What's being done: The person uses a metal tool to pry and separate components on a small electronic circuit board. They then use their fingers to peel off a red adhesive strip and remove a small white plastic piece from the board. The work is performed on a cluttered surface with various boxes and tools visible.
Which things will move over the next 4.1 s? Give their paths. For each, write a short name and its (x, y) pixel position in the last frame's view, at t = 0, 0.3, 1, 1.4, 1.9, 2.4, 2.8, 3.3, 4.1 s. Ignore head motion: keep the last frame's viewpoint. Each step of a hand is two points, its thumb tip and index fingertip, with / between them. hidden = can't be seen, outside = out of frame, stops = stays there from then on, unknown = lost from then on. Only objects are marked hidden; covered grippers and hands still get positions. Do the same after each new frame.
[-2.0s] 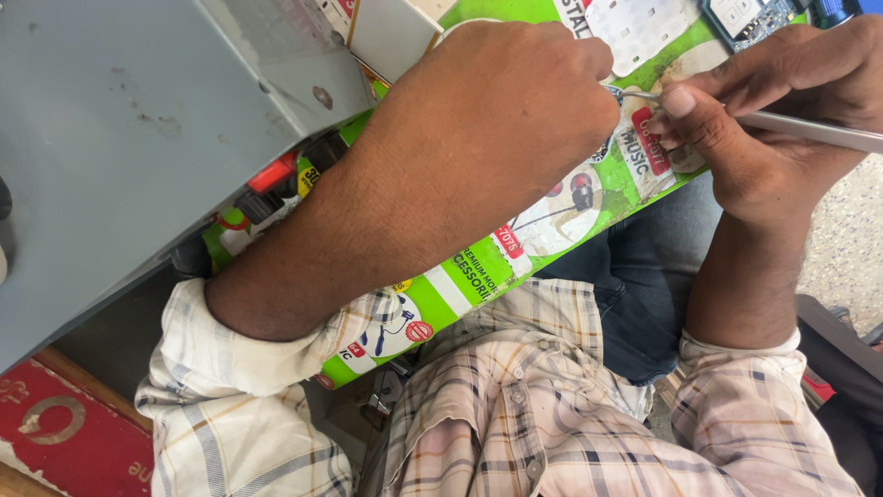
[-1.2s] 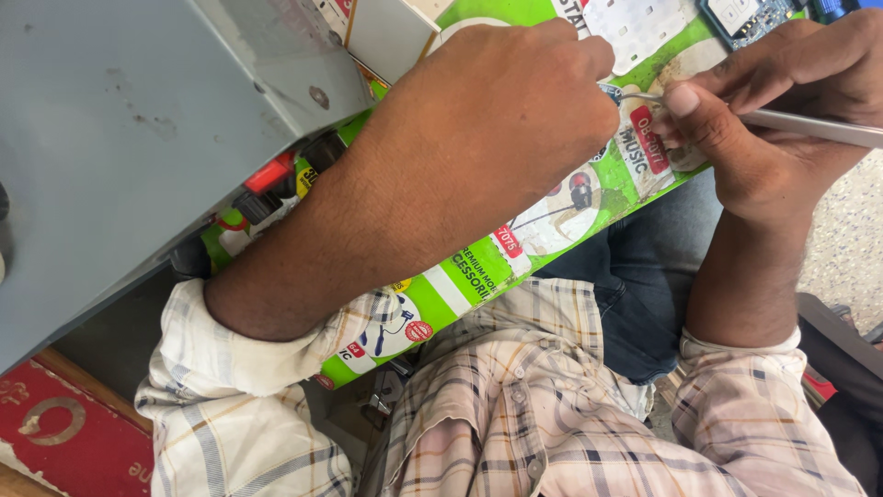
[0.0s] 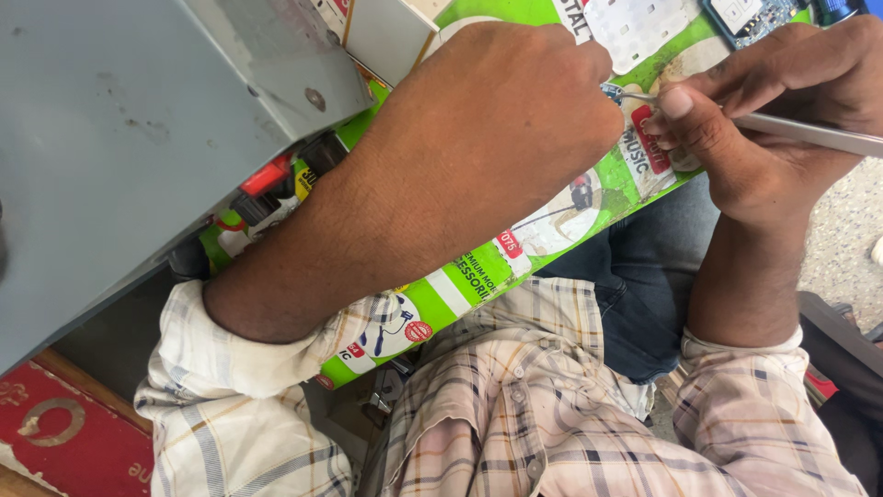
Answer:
curved metal tweezers: (780, 126) (779, 120) (778, 120) (781, 118) (865, 5) hidden hidden hidden hidden
blue phone circuit board with keypad contacts: (611, 95) (610, 96) (610, 93) (611, 92) (606, 94) (605, 104) (605, 107) (603, 106) (605, 114)
left hand: (545, 139)/(544, 122) (542, 140)/(541, 123) (547, 138)/(546, 121) (545, 135)/(544, 118) (539, 140)/(540, 124) (538, 150)/(539, 139) (537, 168)/(538, 137) (533, 162)/(533, 130) (537, 155)/(533, 128)
right hand: (683, 100)/(755, 94) (692, 101)/(762, 96) (686, 96)/(756, 91) (691, 94)/(761, 93) (844, 49)/(849, 27) outside outside outside outside

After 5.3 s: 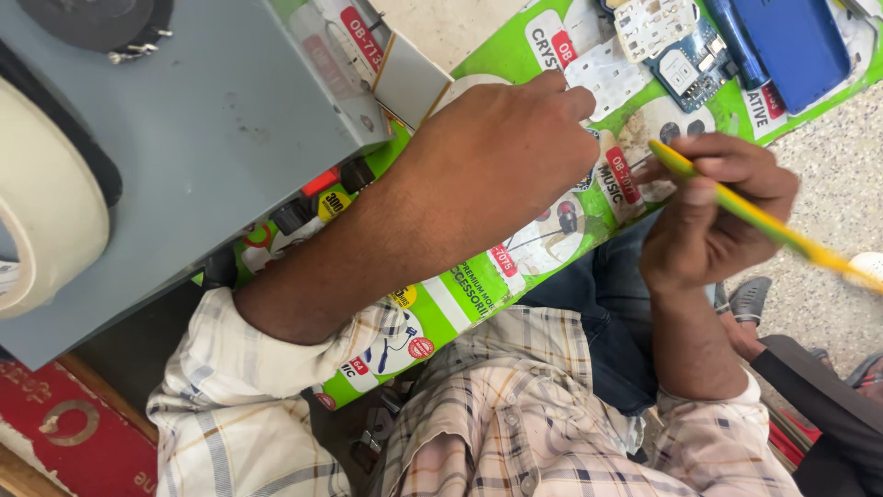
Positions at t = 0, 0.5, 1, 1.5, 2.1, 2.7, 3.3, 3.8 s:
yellow and green toothbrush: (766, 221) (793, 78) outside outside outside outside hidden hidden
long pale lavender plastic strip: hidden hidden hidden hidden hidden hidden (814, 119) (757, 106)
left hand: (541, 168)/(541, 161) (543, 166)/(545, 160) (536, 162)/(541, 155) (552, 151)/(557, 149) (547, 160)/(554, 152) (548, 164)/(559, 149) (542, 165)/(546, 157) (593, 188)/(603, 120)
right hand: (705, 175)/(721, 161) outside outside outside outside outside outside outside

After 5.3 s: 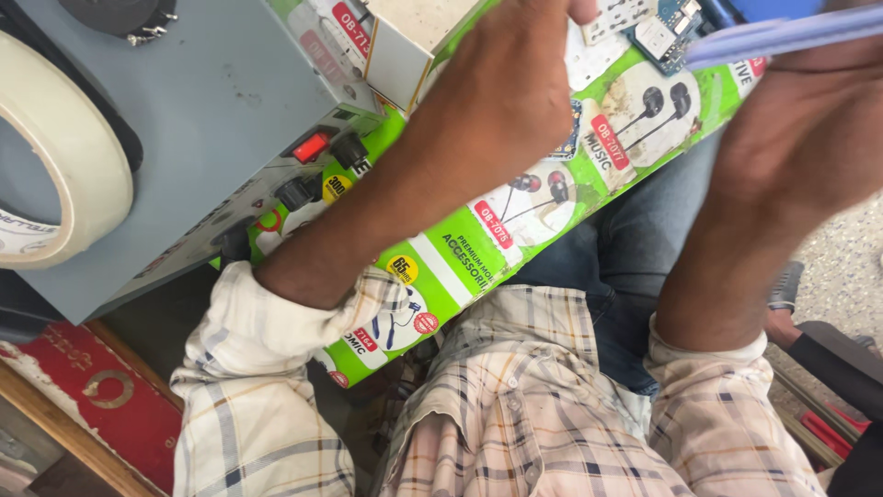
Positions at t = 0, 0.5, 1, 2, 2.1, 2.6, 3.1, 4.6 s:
small black pry tool: hidden (593, 30) (645, 49) (617, 88) (597, 93) (595, 104) (583, 108) (583, 118)
left hand: (557, 53)/(586, 5) (594, 48)/(633, 26) (597, 1)/(605, 28) unknown

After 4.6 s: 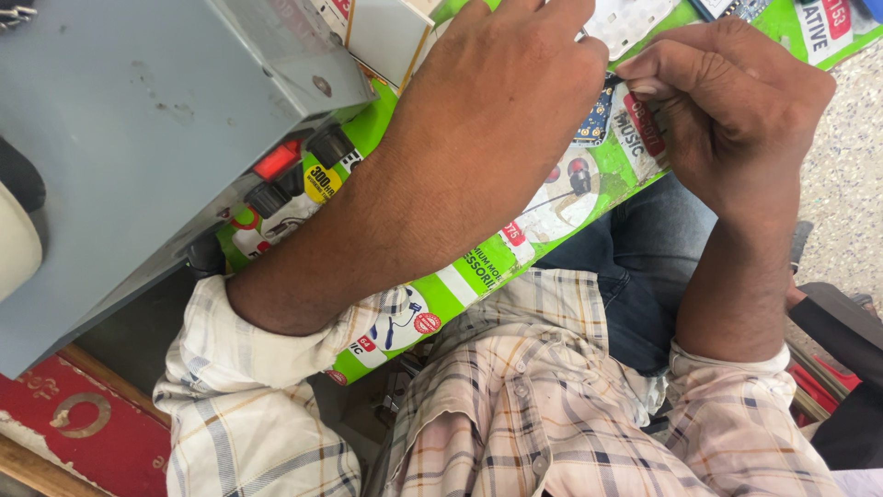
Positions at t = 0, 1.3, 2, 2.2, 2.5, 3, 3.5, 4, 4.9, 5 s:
small black pry tool: (618, 81) (620, 81) (615, 82) (614, 79) (636, 72) (709, 56) (688, 74) (656, 71) (654, 83) (655, 84)
blue phone circuit board with keypad contacts: (597, 110) (611, 88) (612, 88) (612, 89) (616, 90) (626, 106) (628, 119) (625, 97) (603, 92) (603, 93)
left hand: (559, 123)/(564, 88) (549, 129)/(543, 125) (542, 134)/(537, 122) (540, 139)/(535, 125) (538, 133)/(534, 129) (561, 115)/(569, 75) (577, 135)/(583, 107) (553, 127)/(555, 112) (556, 142)/(544, 132) (557, 141)/(543, 132)
right hand: (663, 77)/(651, 69) (669, 75)/(658, 65) (670, 72)/(663, 60) (672, 69)/(664, 57) (680, 65)/(677, 53) (713, 76)/(728, 60) (685, 84)/(706, 63) (652, 85)/(674, 62) (652, 104)/(668, 82) (649, 103)/(667, 79)

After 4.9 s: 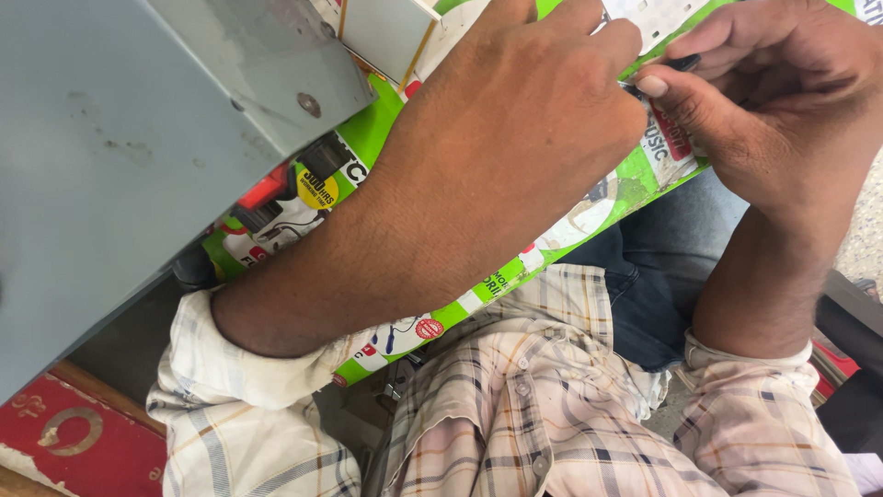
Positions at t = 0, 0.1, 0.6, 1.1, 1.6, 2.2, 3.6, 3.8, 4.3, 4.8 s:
small black pry tool: (676, 65) (677, 66) (677, 66) (674, 70) (676, 56) (665, 57) (684, 44) (690, 39) (709, 41) (722, 35)
blue phone circuit board with keypad contacts: (629, 88) (630, 89) (626, 88) (626, 91) (632, 87) hidden (634, 83) (635, 91) (648, 95) (661, 110)
left hand: (567, 137)/(553, 127) (568, 136)/(553, 126) (574, 134)/(552, 122) (577, 132)/(554, 121) (574, 138)/(559, 126) (572, 133)/(562, 115) (570, 128)/(558, 125) (569, 133)/(548, 136) (561, 133)/(552, 137) (585, 145)/(594, 128)
right hand: (672, 89)/(693, 64) (669, 87)/(691, 60) (669, 87)/(695, 66) (664, 82)/(689, 57) (670, 74)/(688, 39) (650, 72)/(660, 36) (667, 65)/(686, 21) (687, 65)/(698, 24) (710, 75)/(723, 31) (713, 46)/outside

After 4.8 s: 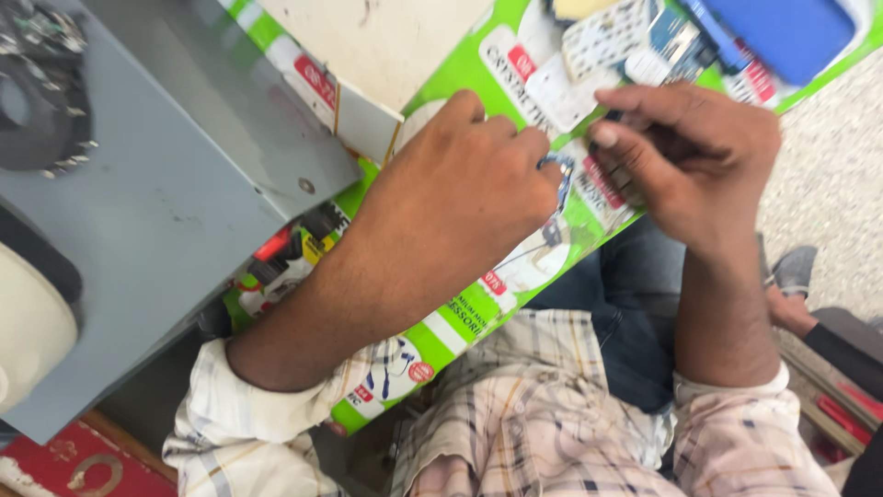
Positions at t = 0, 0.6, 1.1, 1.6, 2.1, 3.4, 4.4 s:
small black pry tool: (604, 121) (628, 115) (621, 136) (592, 164) (573, 181) (561, 187) (563, 188)
blue phone circuit board with keypad contacts: (559, 173) (544, 202) (516, 187) (513, 180) (515, 182) (524, 184) (523, 189)
left hand: (510, 198)/(516, 186) (509, 200)/(546, 181) (473, 183)/(541, 169) (475, 179)/(547, 174) (476, 224)/(549, 172) (489, 199)/(533, 165) (494, 187)/(521, 159)
right hand: (601, 129)/(615, 99) (631, 119)/(655, 95) (637, 134)/(670, 118) (600, 159)/(612, 142) (583, 178)/(585, 164) (577, 182)/(572, 174) (590, 172)/(579, 168)

